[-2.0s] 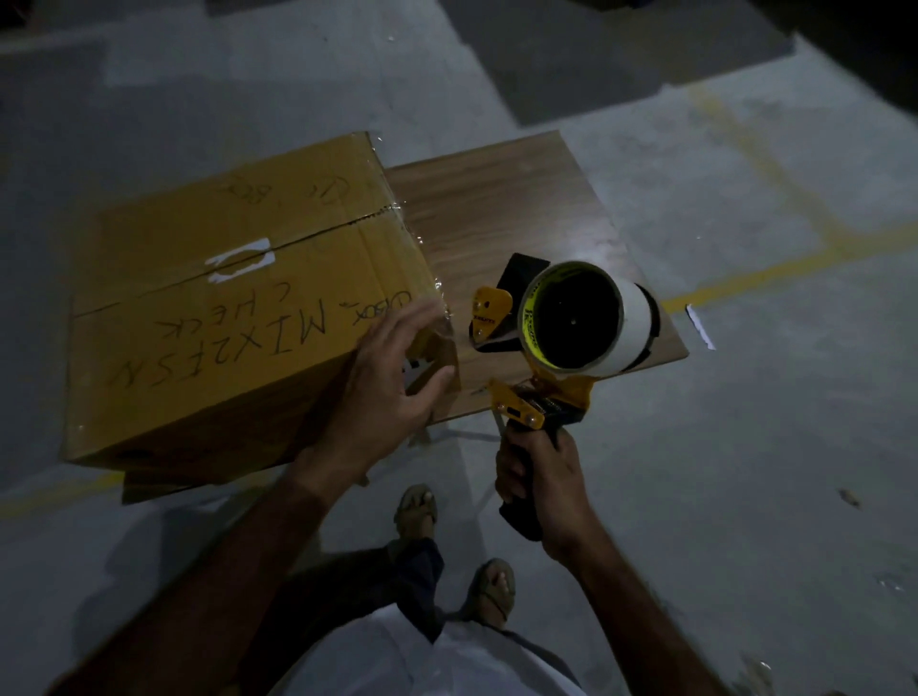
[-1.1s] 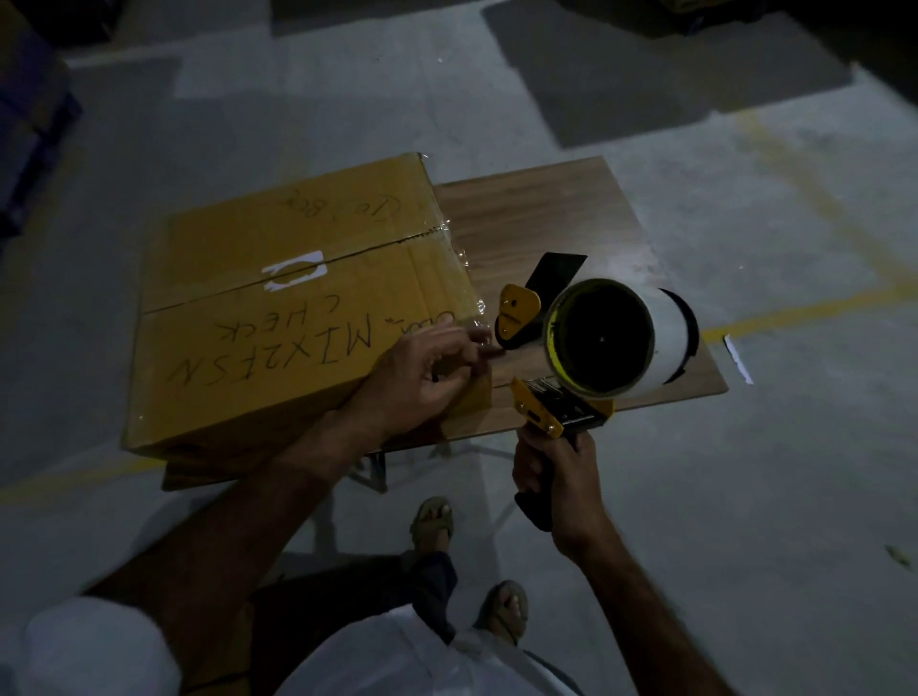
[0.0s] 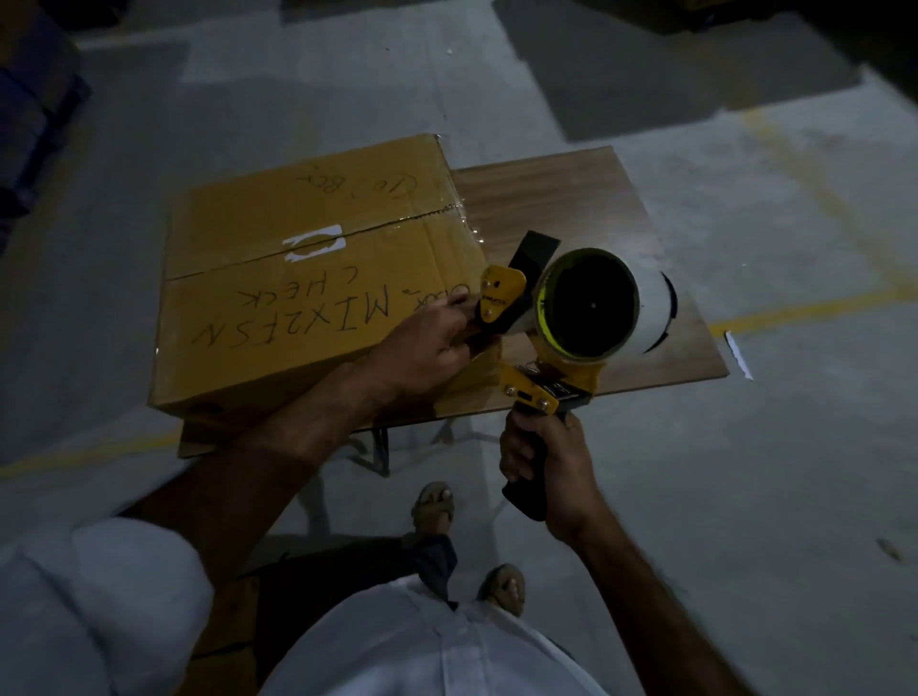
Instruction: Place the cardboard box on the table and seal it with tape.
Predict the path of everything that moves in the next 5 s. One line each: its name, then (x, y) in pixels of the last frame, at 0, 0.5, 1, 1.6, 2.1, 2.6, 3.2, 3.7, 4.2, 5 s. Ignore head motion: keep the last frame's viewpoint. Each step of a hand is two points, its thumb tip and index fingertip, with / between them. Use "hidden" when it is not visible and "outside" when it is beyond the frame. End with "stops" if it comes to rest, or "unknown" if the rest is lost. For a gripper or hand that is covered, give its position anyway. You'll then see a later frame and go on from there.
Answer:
brown cardboard box with handwriting: (323, 284) (323, 284) (323, 284) (321, 286) (322, 287) (324, 284) (324, 284) (321, 281) (319, 286) (312, 258)
yellow and black tape dispenser: (571, 342) (585, 352) (565, 341) (575, 357) (565, 351) (573, 361) (550, 374) (559, 359) (523, 384) (601, 293)
left hand: (482, 340)/(502, 324) (481, 339)/(496, 335) (481, 341)/(505, 333) (503, 417)/(506, 295) (495, 354)/(502, 294) (456, 331)/(497, 277) (474, 328)/(487, 257) (472, 326)/(488, 257) (475, 323)/(490, 258) (425, 339)/(459, 268)
right hand: (511, 417)/(532, 430) (527, 428)/(545, 445) (506, 421)/(522, 437) (516, 434)/(528, 453) (513, 431)/(528, 451) (526, 429)/(536, 450) (529, 433)/(531, 441) (522, 433)/(542, 442) (523, 457)/(533, 470) (575, 345)/(588, 346)

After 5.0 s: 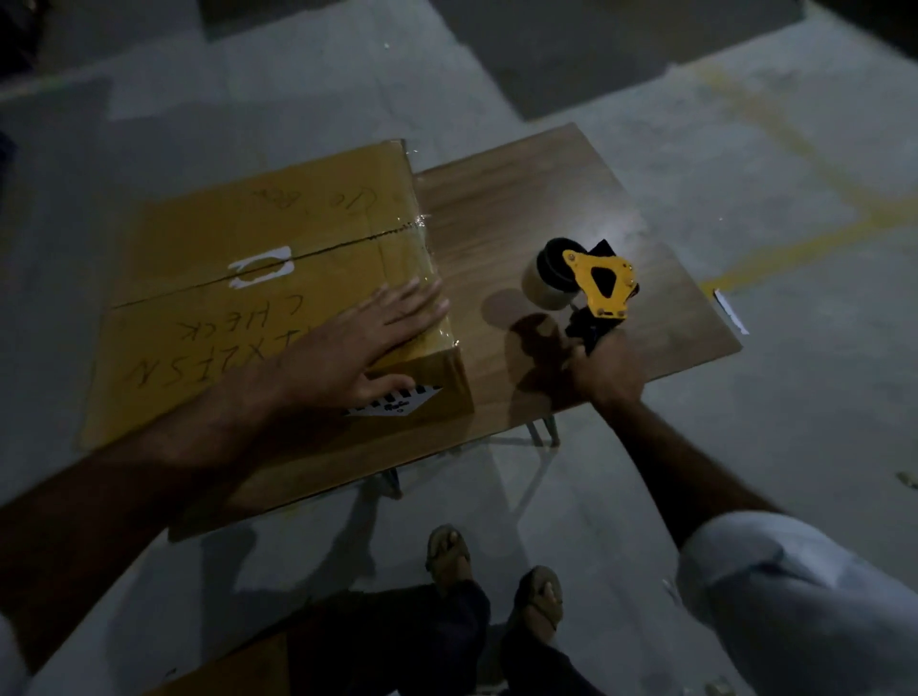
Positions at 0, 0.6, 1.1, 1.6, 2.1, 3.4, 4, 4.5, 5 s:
brown cardboard box with handwriting: (275, 304) (251, 282) (262, 290) (256, 291) (246, 287) (199, 283) (264, 248) stops
yellow and black tape dispenser: (595, 287) (570, 283) stops
left hand: (416, 380)/(442, 296) (382, 326)/(400, 319) (411, 363)/(396, 327) (409, 357)/(392, 329) (420, 361)/(399, 307) (362, 405)/(324, 339) (222, 383)/(225, 344) (259, 361)/(239, 360) (321, 340)/(310, 324)
right hand: (577, 348)/(590, 346) (440, 317)/(438, 304) (423, 357)/(435, 320) (420, 356)/(426, 318) (414, 352)/(418, 305) (349, 397)/(347, 324) (274, 322)/(282, 313) (301, 346)/(307, 323) (340, 326)/(341, 306)

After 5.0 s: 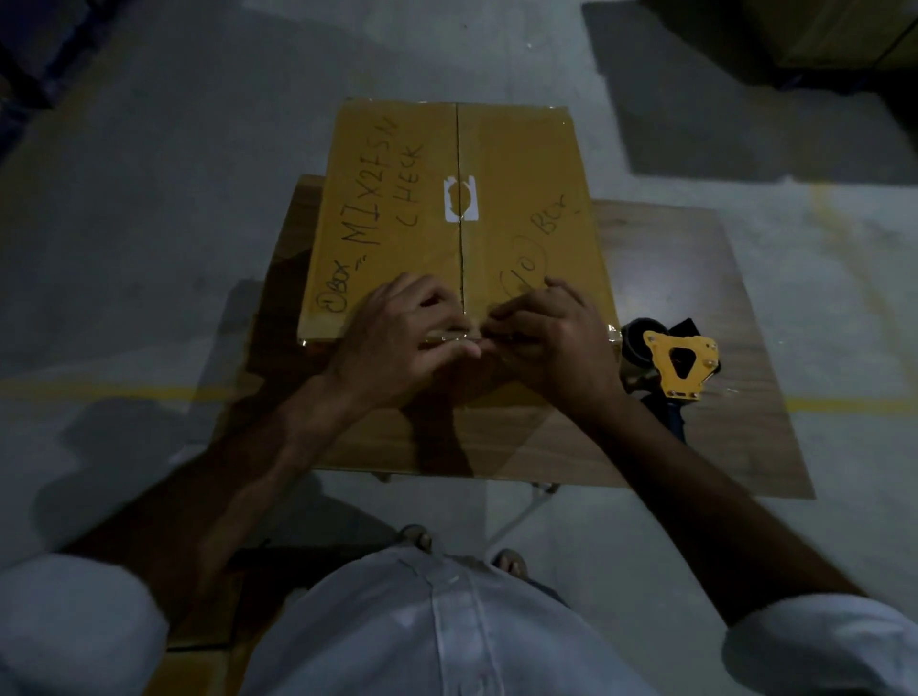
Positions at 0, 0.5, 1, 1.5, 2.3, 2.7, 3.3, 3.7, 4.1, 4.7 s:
brown cardboard box with handwriting: (459, 241) (462, 241) (468, 244) (488, 241) (494, 239) (493, 240) (470, 235) (461, 233) (452, 231) (447, 233)
left hand: (479, 350)/(465, 326) (502, 351)/(482, 320) (537, 351)/(512, 319) (570, 363)/(548, 315) (571, 358)/(560, 321) (548, 344)/(534, 319) (476, 353)/(467, 315) (409, 349)/(401, 312) (370, 346)/(342, 307) (372, 377)/(383, 340)
right hand: (491, 340)/(498, 320) (524, 342)/(542, 321) (557, 345)/(573, 318) (587, 364)/(597, 320) (600, 342)/(607, 321) (574, 340)/(583, 317) (519, 345)/(523, 318) (459, 351)/(460, 314) (388, 344)/(401, 315) (406, 379)/(430, 344)

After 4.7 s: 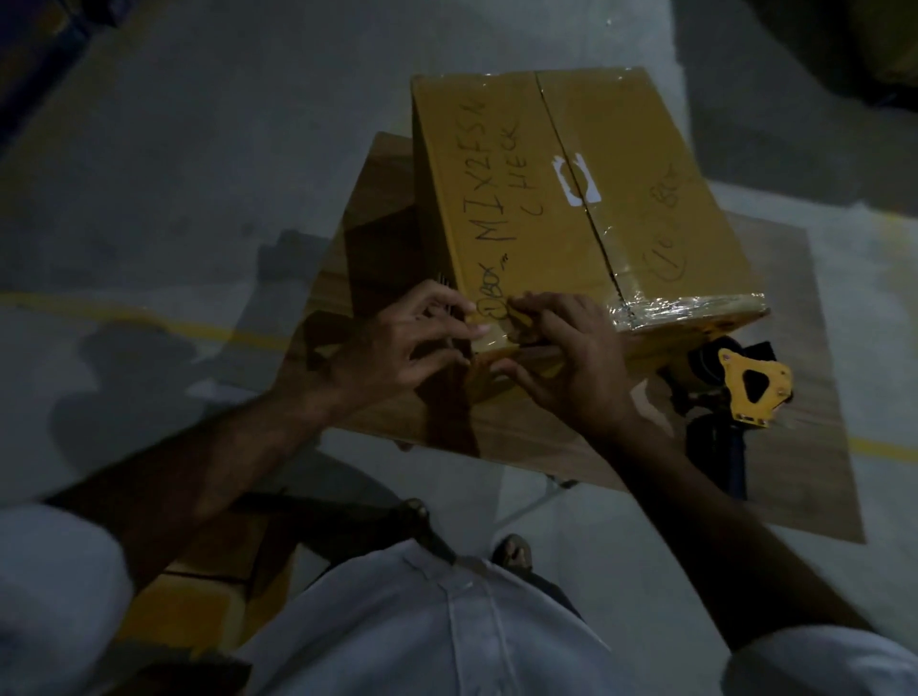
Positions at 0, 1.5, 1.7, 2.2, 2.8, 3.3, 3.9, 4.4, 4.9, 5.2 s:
brown cardboard box with handwriting: (567, 220) (574, 220) (574, 218) (576, 210) (574, 216) (573, 212) (587, 217) (595, 227) (586, 222) (580, 220)
left hand: (460, 356)/(479, 320) (558, 350)/(551, 303) (527, 356)/(533, 292) (558, 336)/(563, 299) (553, 353)/(565, 328) (561, 366)/(546, 341) (538, 372)/(553, 333) (587, 380)/(547, 330) (524, 362)/(533, 319) (530, 371)/(538, 321)
right hand: (495, 363)/(523, 331) (570, 340)/(578, 314) (610, 348)/(629, 302) (617, 364)/(640, 321) (610, 377)/(602, 327) (558, 384)/(567, 337) (573, 383)/(570, 330) (585, 360)/(580, 332) (557, 379)/(579, 334) (550, 377)/(585, 335)

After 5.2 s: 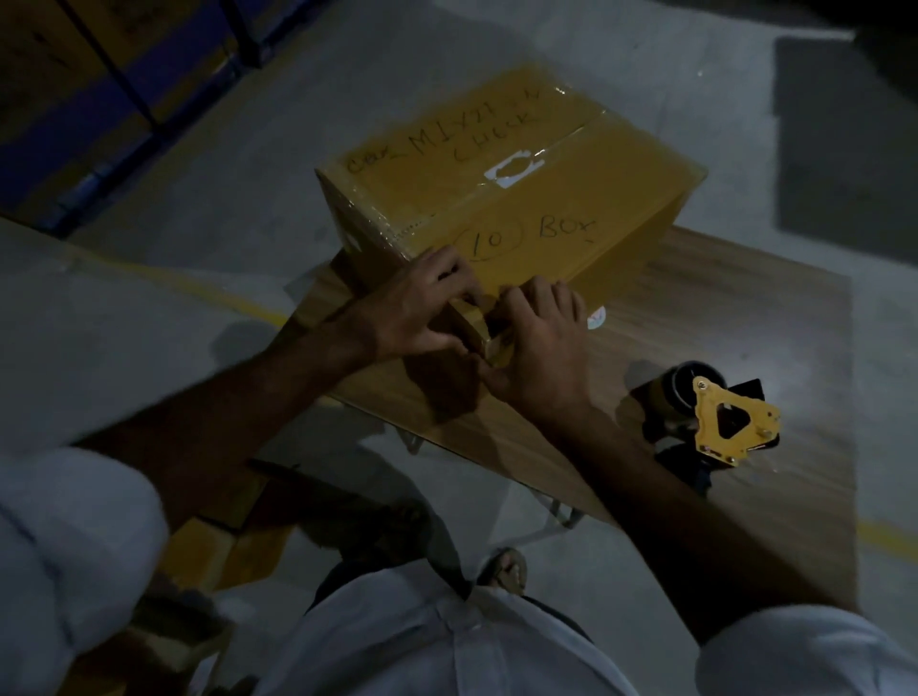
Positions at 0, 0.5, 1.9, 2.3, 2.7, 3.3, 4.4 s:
brown cardboard box with handwriting: (508, 209) (477, 190) (495, 231) (525, 245) (506, 244) (494, 242) (464, 228)
left hand: (457, 347)/(467, 300) (416, 282)/(427, 199) (525, 227)/(537, 204) (538, 181)/(541, 131) (497, 180)/(456, 132) (452, 237)/(482, 180) (381, 288)/(396, 273)
right hand: (469, 353)/(506, 318) (435, 315)/(495, 274) (562, 310)/(590, 286) (596, 297)/(613, 283) (583, 251)/(640, 245) (538, 253)/(587, 251) (397, 311)/(414, 307)

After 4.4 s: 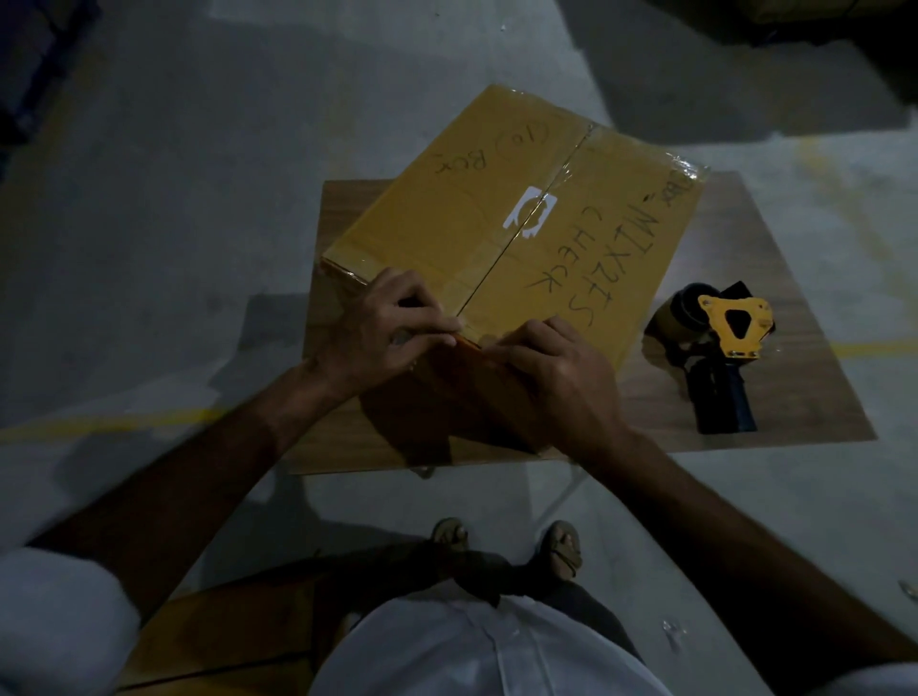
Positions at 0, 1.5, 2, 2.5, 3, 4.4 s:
brown cardboard box with handwriting: (519, 251) (546, 258) (551, 255) (557, 255) (543, 245) (486, 223)
left hand: (447, 342)/(454, 321) (587, 416)/(558, 375) (514, 405)/(531, 364) (517, 407)/(519, 362) (522, 391)/(511, 368) (491, 243)/(475, 215)
right hand: (497, 359)/(494, 347) (584, 402)/(604, 350) (569, 379)/(582, 335) (571, 370)/(577, 334) (624, 251)/(643, 225) (617, 237)/(634, 206)

